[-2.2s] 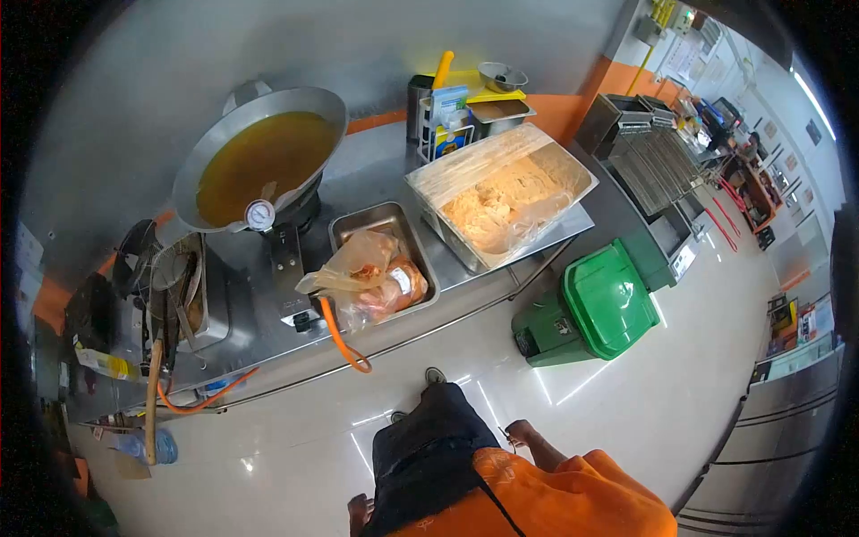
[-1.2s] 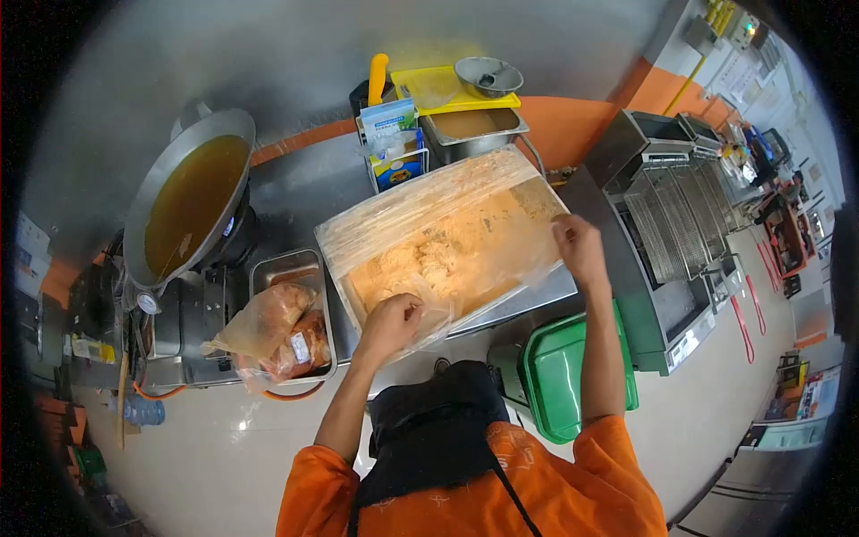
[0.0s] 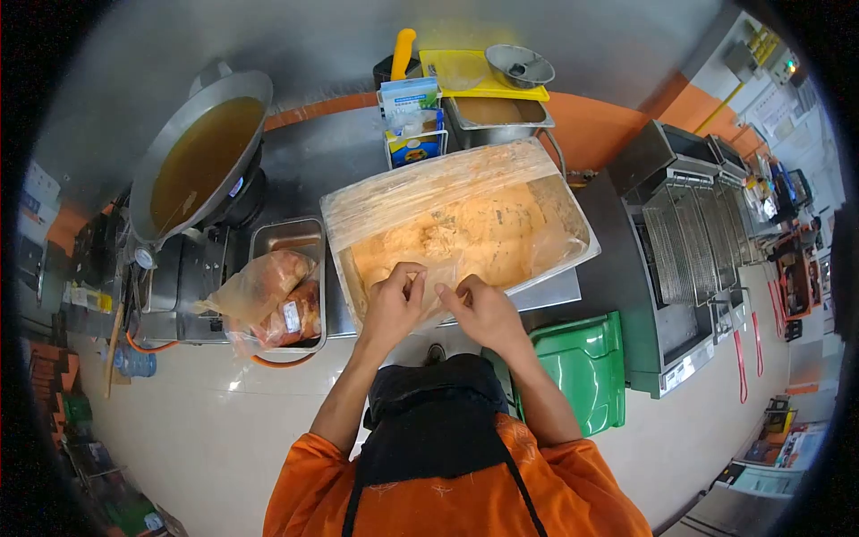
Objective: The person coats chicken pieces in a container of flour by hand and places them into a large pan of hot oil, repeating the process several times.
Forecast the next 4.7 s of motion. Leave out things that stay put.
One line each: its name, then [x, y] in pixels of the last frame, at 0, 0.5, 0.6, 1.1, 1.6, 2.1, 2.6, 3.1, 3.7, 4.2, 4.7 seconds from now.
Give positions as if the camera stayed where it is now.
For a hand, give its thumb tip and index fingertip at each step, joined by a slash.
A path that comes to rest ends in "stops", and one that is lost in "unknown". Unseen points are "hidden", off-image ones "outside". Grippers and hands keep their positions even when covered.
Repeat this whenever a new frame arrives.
flour-coated chicken pieces: [442, 238] [442, 238] [442, 238] [442, 238] [442, 238] [442, 238] [442, 238] [442, 238] [442, 238] [442, 238] [470, 259]
left hand: [422, 276]/[420, 271] [413, 310]/[416, 295] [410, 304]/[419, 295] [445, 235]/[444, 233] [412, 256]/[411, 235] [395, 256]/[399, 244] [379, 261]/[389, 246] [380, 262]/[389, 249] [382, 272]/[390, 252] [439, 250]/[445, 244] [478, 244]/[478, 255]
right hand: [455, 292]/[467, 294] [421, 296]/[431, 297] [421, 300]/[430, 299] [427, 307]/[430, 308] [476, 298]/[474, 296] [530, 242]/[535, 242] [520, 250]/[512, 246] [511, 245]/[527, 241] [511, 225]/[519, 218] [503, 218]/[509, 216] [475, 244]/[486, 214]

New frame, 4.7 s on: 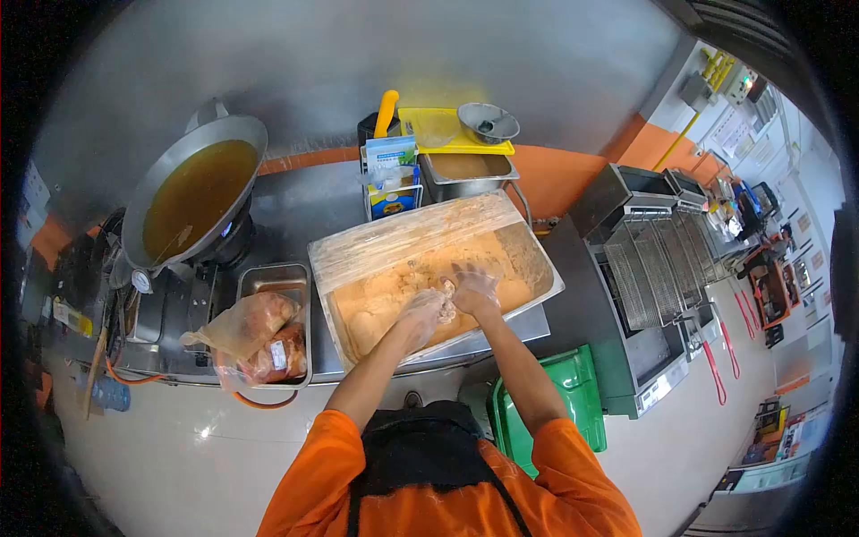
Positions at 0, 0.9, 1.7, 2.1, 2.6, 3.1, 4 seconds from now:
flour-coated chicken pieces: [444, 302] [448, 297] [419, 281] [414, 269] [406, 288] [405, 298] [399, 293]
left hand: [452, 285]/[452, 296] [474, 298]/[472, 306] [382, 286]/[375, 284] [387, 278]/[377, 267] [369, 271]/[358, 264] [377, 282]/[367, 276] [359, 274]/[351, 265]
right hand: [450, 287]/[458, 260] [441, 299]/[430, 272] [457, 301]/[459, 301] [437, 270]/[431, 270] [423, 277]/[417, 270] [415, 277]/[409, 275] [408, 274]/[405, 268]

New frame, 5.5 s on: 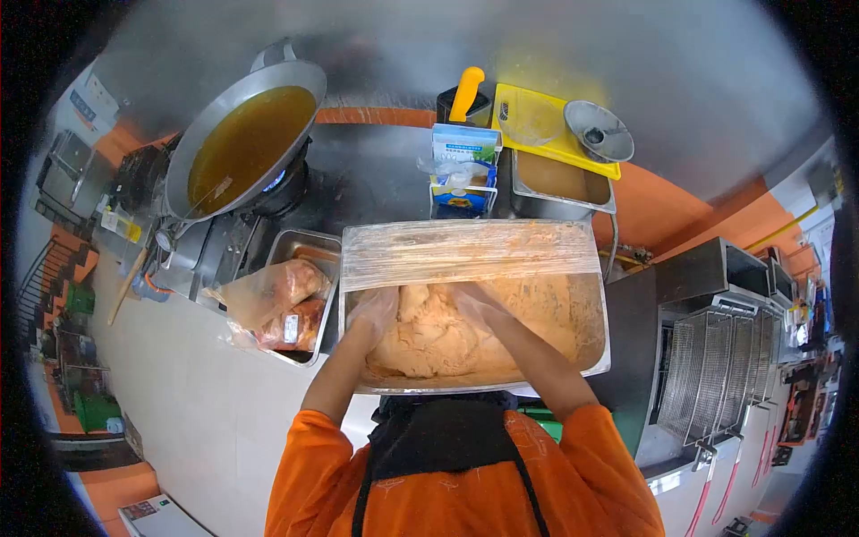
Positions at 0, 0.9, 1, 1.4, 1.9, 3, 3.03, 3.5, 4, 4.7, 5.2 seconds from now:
flour-coated chicken pieces: [425, 311] [424, 330] [428, 331] [426, 334] [425, 315] [424, 310] [425, 311] [426, 323] [421, 326] [423, 341] [416, 354]
left hand: [401, 289]/[394, 271] [397, 289]/[405, 286] [404, 294]/[413, 296] [397, 304]/[389, 295] [403, 285]/[418, 279] [413, 295]/[409, 279] [412, 296]/[407, 281] [392, 293]/[391, 292] [381, 303]/[379, 290] [399, 323]/[393, 314] [408, 318]/[412, 321]
right hand: [450, 285]/[445, 282] [434, 307]/[440, 304] [430, 294]/[431, 291] [440, 282]/[436, 292] [447, 288]/[454, 301] [456, 327]/[441, 300] [451, 330]/[439, 305] [465, 304]/[460, 305] [434, 280]/[429, 281] [448, 329]/[441, 326] [430, 345]/[422, 338]

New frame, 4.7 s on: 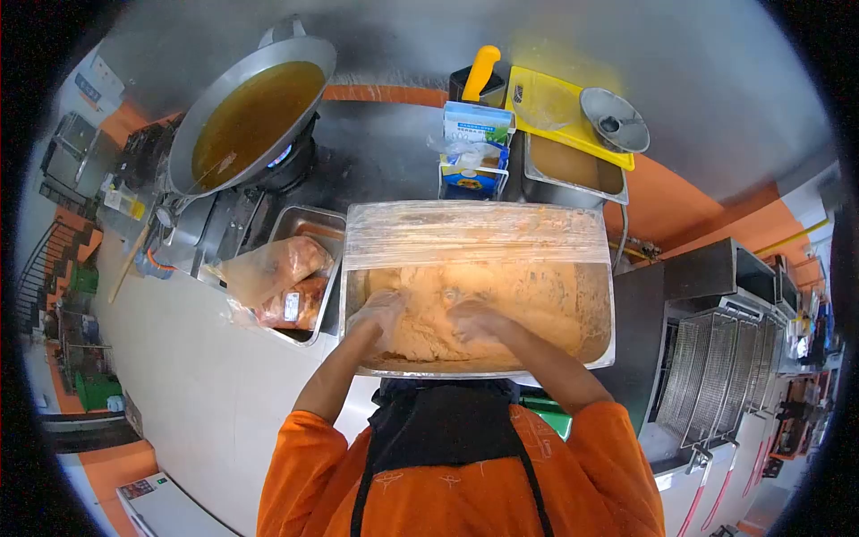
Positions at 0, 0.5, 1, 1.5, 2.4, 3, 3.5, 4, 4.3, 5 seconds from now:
flour-coated chicken pieces: [425, 324] [418, 337] [426, 325] [422, 331] [424, 332] [419, 329] [422, 323] [419, 337] [420, 340] [428, 329]
left hand: [402, 304]/[397, 295] [412, 299]/[416, 303] [390, 286]/[403, 297] [399, 300]/[409, 302] [404, 312]/[410, 312] [395, 330]/[396, 321] [406, 306]/[396, 310] [406, 320]/[406, 322] [411, 297]/[424, 305] [403, 308]/[409, 309]
right hand: [452, 313]/[445, 309] [433, 328]/[424, 321] [442, 292]/[436, 295] [428, 307]/[425, 303] [433, 311]/[426, 300] [447, 343]/[437, 348] [494, 312]/[475, 304] [448, 350]/[452, 343] [430, 336]/[422, 322] [444, 305]/[447, 317]

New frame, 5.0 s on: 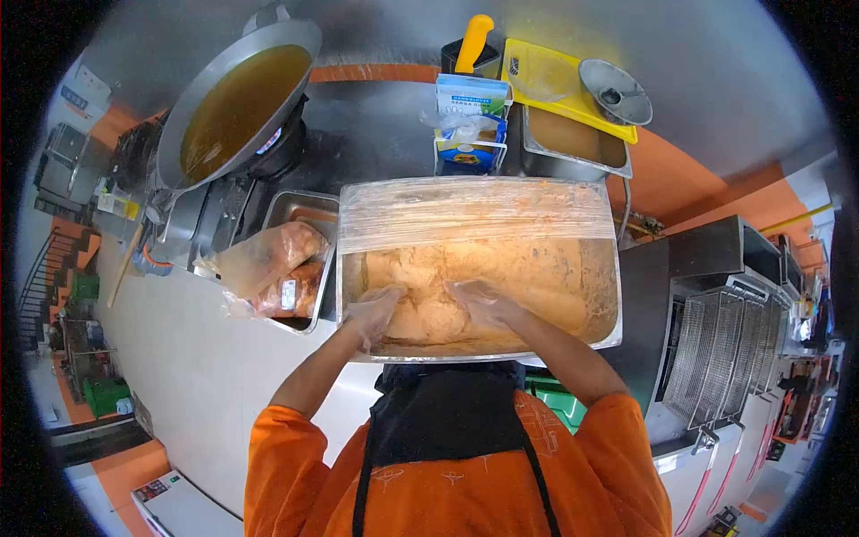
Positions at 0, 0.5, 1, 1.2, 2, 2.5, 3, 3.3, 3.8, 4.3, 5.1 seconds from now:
flour-coated chicken pieces: [428, 311] [432, 313] [451, 332] [438, 299] [424, 277] [426, 292] [422, 281] [425, 287] [421, 301] [439, 297] [435, 286]
left hand: [402, 290]/[408, 290] [416, 275]/[427, 283] [436, 326]/[446, 317] [401, 271]/[400, 270] [396, 267]/[399, 256] [394, 257]/[398, 252] [402, 259]/[406, 250] [404, 263]/[406, 255] [395, 261]/[412, 266] [384, 279]/[387, 241] [403, 256]/[400, 222]
right hand: [444, 286]/[448, 298] [440, 291]/[432, 275] [455, 318]/[446, 310] [477, 269]/[469, 261] [454, 266]/[443, 254] [441, 246]/[441, 247] [437, 253]/[433, 247] [433, 258]/[425, 250] [442, 266]/[445, 263] [482, 243]/[474, 227] [451, 236]/[456, 227]

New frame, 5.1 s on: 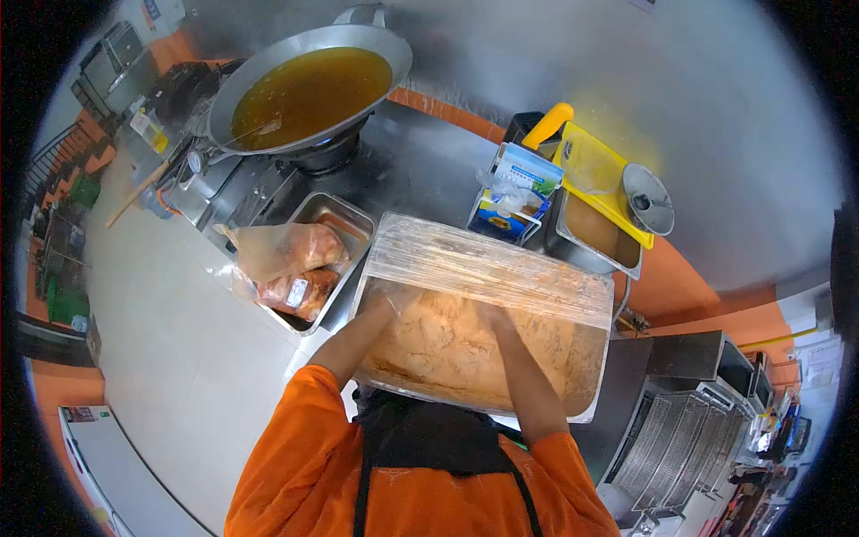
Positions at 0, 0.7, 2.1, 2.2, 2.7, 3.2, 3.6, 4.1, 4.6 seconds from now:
flour-coated chicken pieces: [440, 330] [441, 329] [449, 327] [443, 325] [431, 329] [443, 336] [438, 323] [429, 341] [420, 358]
left hand: [418, 294]/[425, 261] [414, 296]/[428, 269] [432, 287]/[420, 267] [434, 284]/[423, 261] [431, 276]/[424, 255] [440, 295]/[428, 280] [422, 292]/[417, 276] [422, 302]/[418, 297] [421, 314]/[420, 306]
right hand: [468, 289]/[472, 281] [466, 289]/[474, 279] [470, 293]/[470, 281] [467, 285]/[469, 274] [467, 281]/[464, 270] [485, 317]/[485, 309] [475, 296]/[463, 293] [455, 308]/[445, 302] [432, 332]/[424, 320]

